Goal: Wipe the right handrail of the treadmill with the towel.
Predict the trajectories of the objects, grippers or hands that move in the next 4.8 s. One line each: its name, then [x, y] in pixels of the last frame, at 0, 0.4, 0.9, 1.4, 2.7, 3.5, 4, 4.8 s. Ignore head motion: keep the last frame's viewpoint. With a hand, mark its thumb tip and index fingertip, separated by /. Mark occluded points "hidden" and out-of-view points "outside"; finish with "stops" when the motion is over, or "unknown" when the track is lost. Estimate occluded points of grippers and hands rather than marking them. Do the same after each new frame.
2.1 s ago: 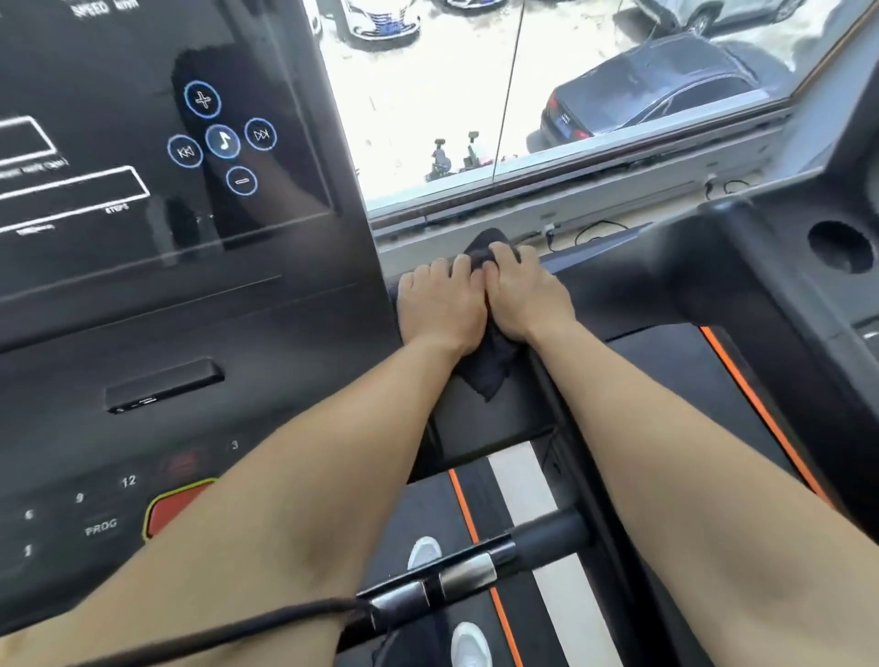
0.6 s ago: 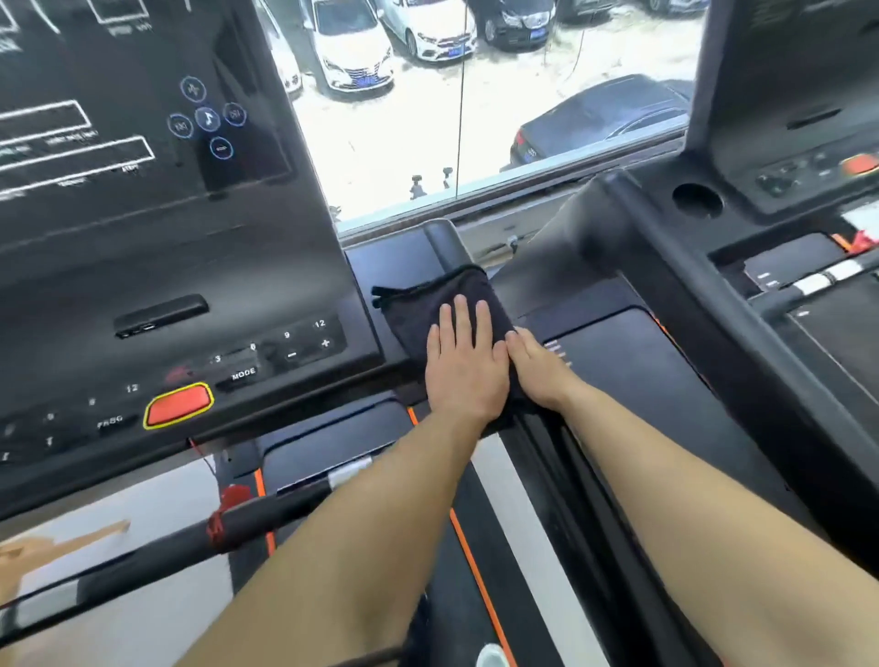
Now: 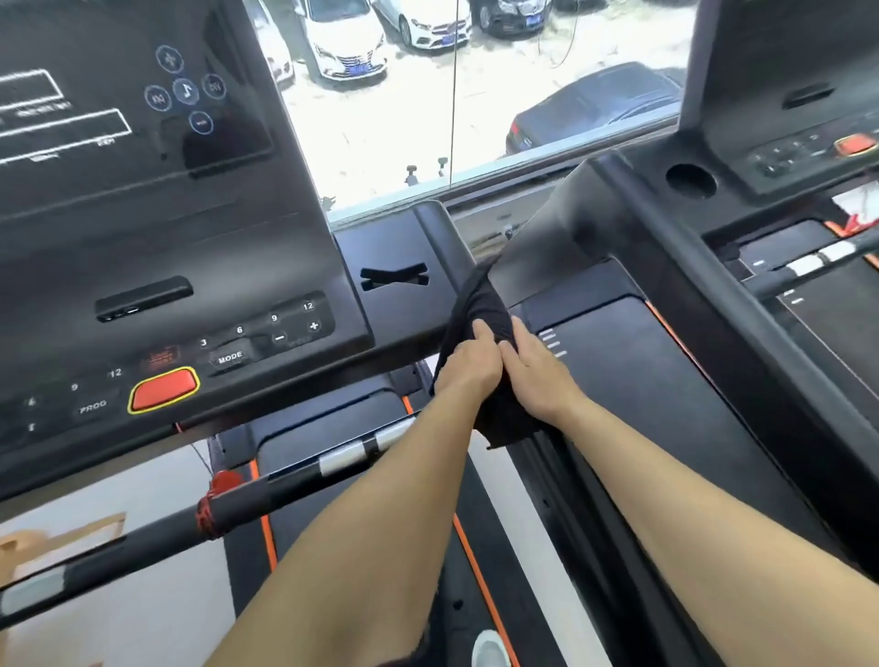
black towel: [492, 351] [489, 339] [489, 347] [571, 481] [588, 513] outside outside outside
left hand: [478, 327]/[466, 337] [498, 346]/[477, 364] [491, 372]/[485, 376] [538, 450]/[507, 435] [548, 452]/[521, 455] [651, 662]/[599, 624] outside/[622, 655] outside
right hand: [499, 338]/[509, 321] [513, 319]/[496, 350] [498, 319]/[498, 301] [575, 445]/[576, 457] [575, 447]/[551, 456] [693, 654]/[655, 617] outside outside

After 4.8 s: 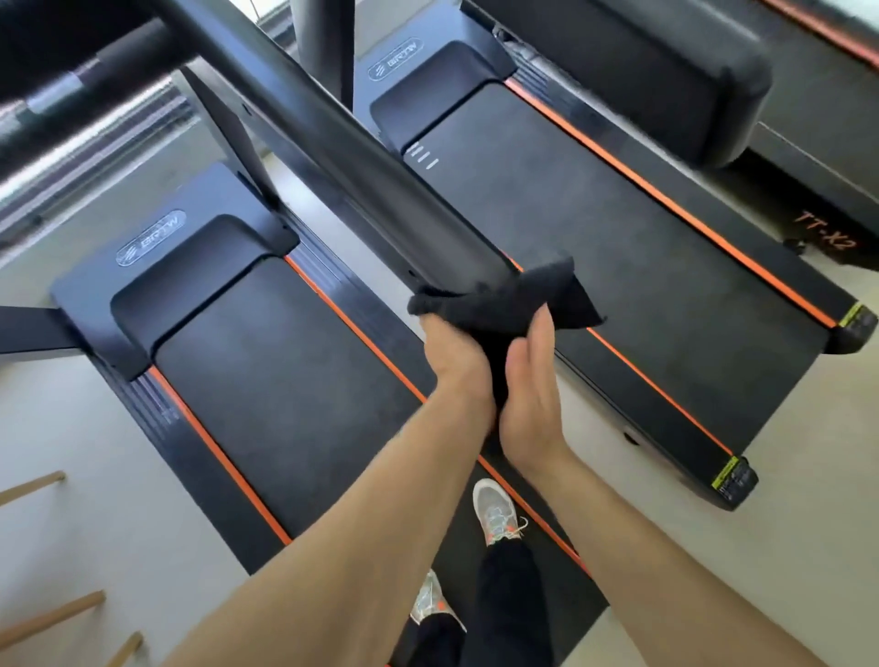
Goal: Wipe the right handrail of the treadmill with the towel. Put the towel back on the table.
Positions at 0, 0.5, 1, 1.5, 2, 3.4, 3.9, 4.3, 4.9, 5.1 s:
black towel: [500, 316] [458, 235] [383, 212] [446, 315] outside outside outside outside outside outside
left hand: [436, 296]/[477, 293] [399, 209]/[403, 245] [290, 130]/[307, 160] [398, 299]/[390, 294] outside unknown
right hand: [511, 329]/[517, 275] [472, 242]/[454, 246] [335, 121]/[340, 128] [462, 297]/[492, 222] outside unknown

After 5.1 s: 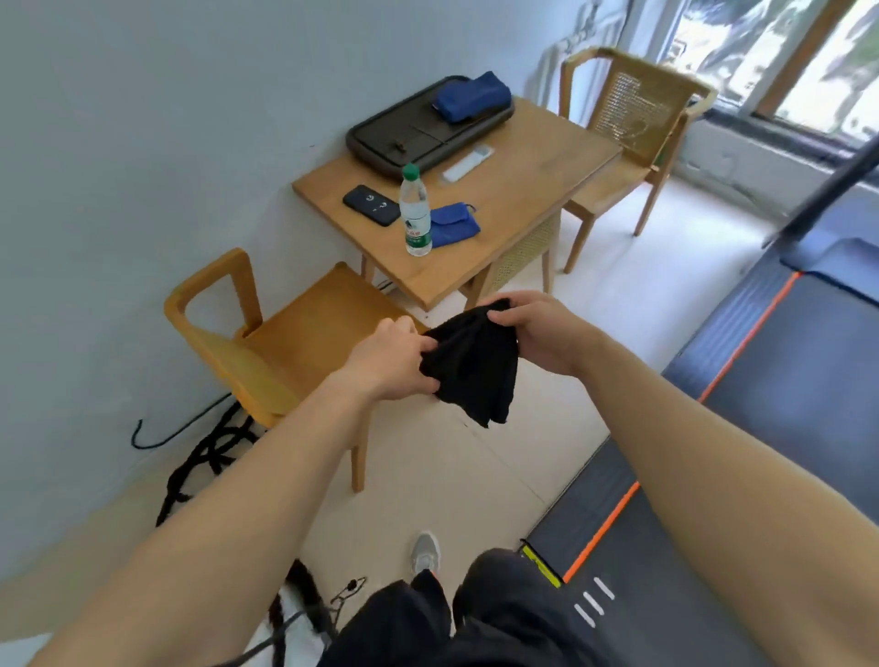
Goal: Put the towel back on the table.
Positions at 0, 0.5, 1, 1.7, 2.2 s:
black towel: [475, 362] [569, 260] [620, 159] [525, 100] [507, 179]
left hand: [443, 375]/[439, 341] [569, 229]/[557, 223] [614, 130]/[598, 129] [505, 108]/[507, 106] [480, 173]/[476, 175]
right hand: [488, 321]/[475, 318] [626, 241]/[622, 236] [661, 131]/[651, 137] [548, 90]/[548, 97] [507, 153]/[504, 159]

